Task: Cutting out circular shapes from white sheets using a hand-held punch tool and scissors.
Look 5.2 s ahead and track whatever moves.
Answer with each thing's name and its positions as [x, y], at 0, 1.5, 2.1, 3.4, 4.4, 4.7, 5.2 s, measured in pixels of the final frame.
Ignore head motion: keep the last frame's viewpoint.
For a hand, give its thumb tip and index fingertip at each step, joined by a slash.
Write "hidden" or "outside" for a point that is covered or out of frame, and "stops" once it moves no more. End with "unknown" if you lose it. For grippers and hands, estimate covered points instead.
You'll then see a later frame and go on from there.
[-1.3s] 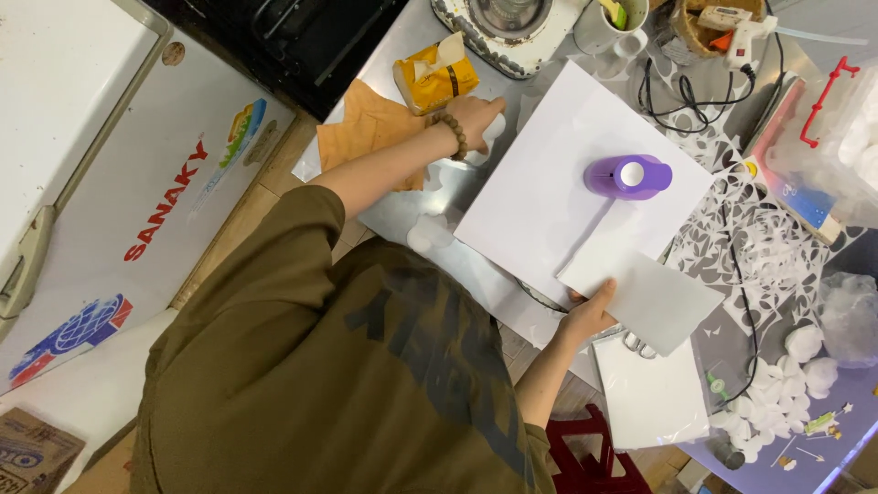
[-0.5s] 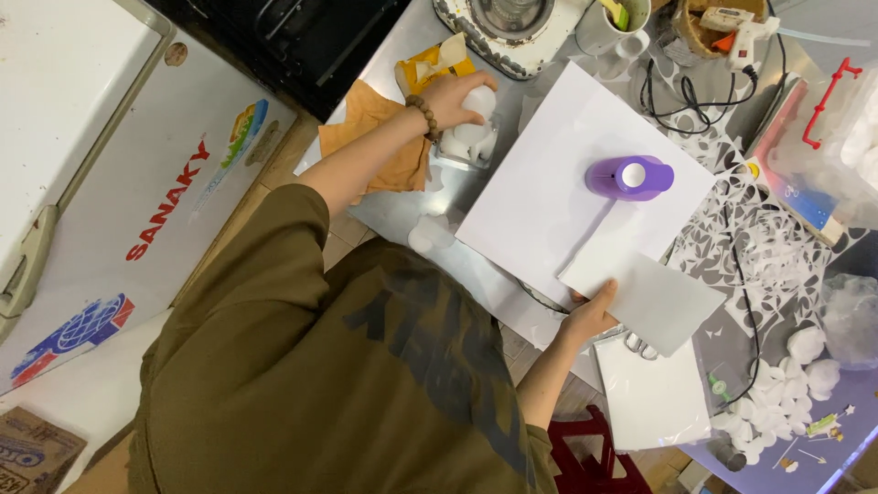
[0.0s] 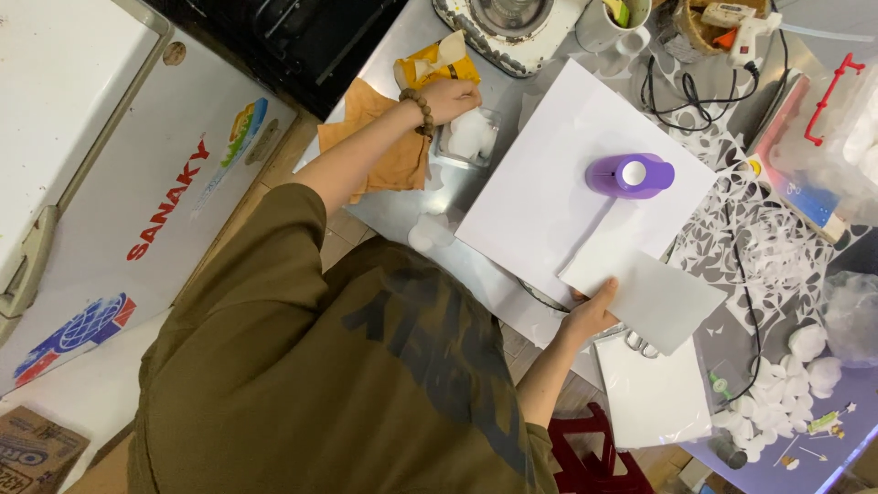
left hand: [478, 105]/[476, 102] [473, 135]/[472, 130] [477, 127]/[481, 122] [500, 122]/[501, 118] [470, 154]/[473, 135] [475, 153]/[483, 130] [475, 142]/[487, 127]

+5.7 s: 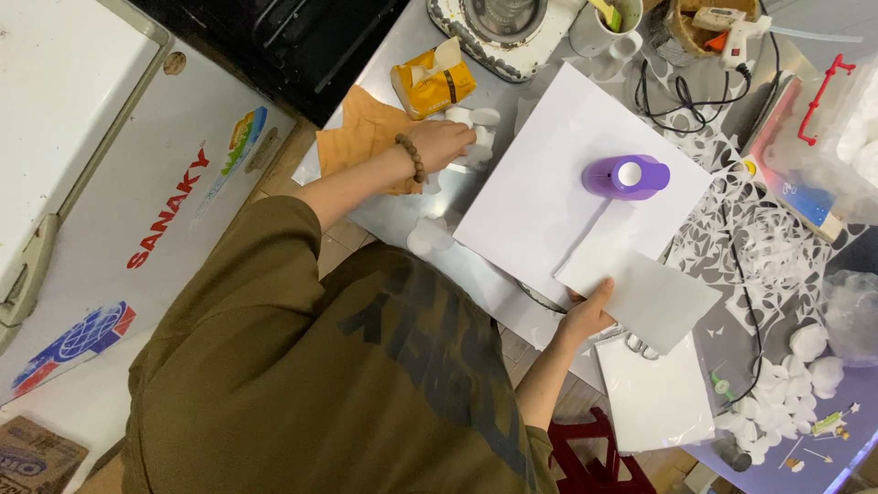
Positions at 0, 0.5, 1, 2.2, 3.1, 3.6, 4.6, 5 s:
left hand: [465, 151]/[466, 143] [464, 147]/[461, 131] [444, 139]/[446, 124] [467, 151]/[462, 144] [454, 153]/[457, 151] [441, 152]/[443, 138] [474, 157]/[482, 130] [487, 123]/[498, 116]

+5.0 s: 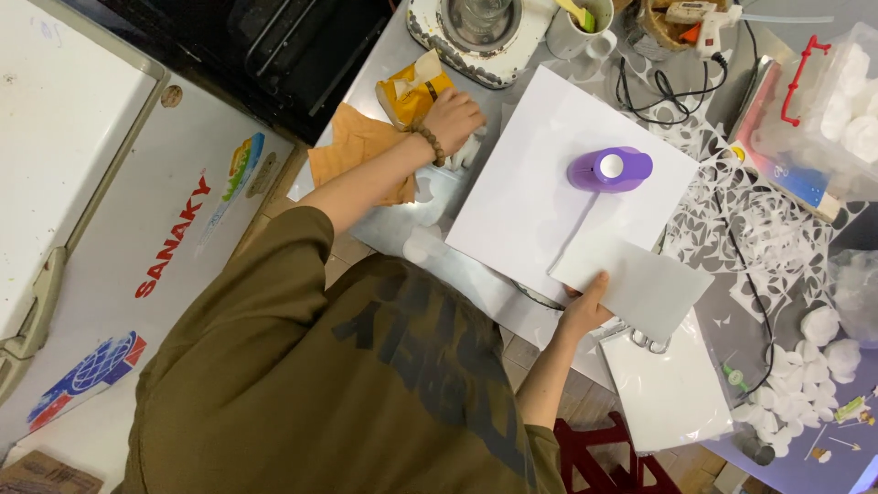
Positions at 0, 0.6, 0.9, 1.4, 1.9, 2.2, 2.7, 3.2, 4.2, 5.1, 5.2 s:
stack of white paper circles: [465, 147] [463, 146] [463, 142] [458, 134] [459, 124] [458, 122] [457, 120] [466, 131] [469, 135] [450, 138] [448, 139]
left hand: [472, 129]/[482, 121] [462, 153]/[459, 153] [454, 150]/[460, 144] [458, 179]/[476, 138] [460, 175]/[482, 129] [470, 175]/[485, 123] [460, 142]/[460, 103] [456, 151]/[464, 106] [478, 149]/[478, 131] [465, 136]/[472, 132] [465, 138]/[470, 132]

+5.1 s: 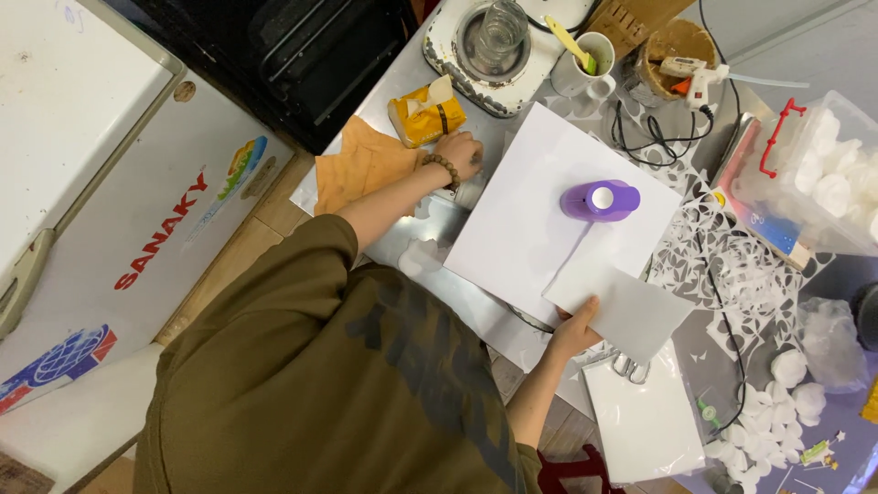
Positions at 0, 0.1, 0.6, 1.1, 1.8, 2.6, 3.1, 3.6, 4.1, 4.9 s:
purple circle punch: [599, 200] [599, 200] [599, 200] [599, 200] [599, 200] [599, 200] [599, 200] [587, 242] [599, 242] [600, 235]
bunch of white sheet strips: [616, 298] [616, 298] [631, 300] [665, 311] [667, 319] [664, 328] [676, 370] [657, 284] [648, 290] [624, 273]
left hand: [472, 160]/[479, 156] [473, 161]/[477, 156] [569, 200]/[575, 176] [621, 249]/[618, 228] [658, 258]/[650, 280] [605, 266]/[584, 220] [679, 250]/[696, 232] [586, 253]/[594, 225] [609, 261]/[603, 219] [610, 255]/[607, 209]
right hand: [596, 297]/[613, 295] [597, 297]/[613, 297] [611, 297]/[615, 290] [642, 304]/[649, 292] [631, 320]/[636, 302] [641, 324]/[637, 317] [654, 364]/[645, 357] [653, 289]/[648, 277] [638, 294]/[628, 286] [618, 282]/[603, 281]

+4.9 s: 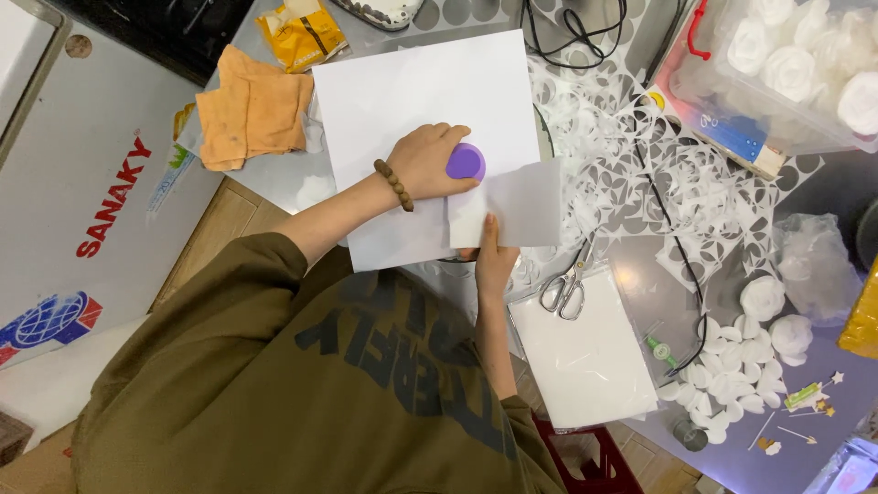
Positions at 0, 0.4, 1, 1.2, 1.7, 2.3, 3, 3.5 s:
purple circle punch: [454, 163] [453, 163] [456, 167] [456, 167] [459, 164] [456, 165] [454, 164] [431, 160]
bunch of white sheet strips: [503, 206] [509, 206] [515, 201] [520, 203] [519, 202] [519, 195] [526, 196] [558, 227]
left hand: [471, 185]/[466, 132] [473, 179]/[455, 146] [472, 185]/[452, 157] [473, 184]/[452, 156] [476, 181]/[455, 154] [474, 181]/[455, 155] [475, 184]/[453, 155] [453, 205]/[448, 201]
right hand: [494, 217]/[485, 218] [494, 218]/[487, 218] [480, 219]/[485, 215] [485, 224]/[484, 224] [470, 230]/[469, 228] [471, 228]/[470, 230] [475, 228]/[473, 229] [512, 245]/[522, 231]

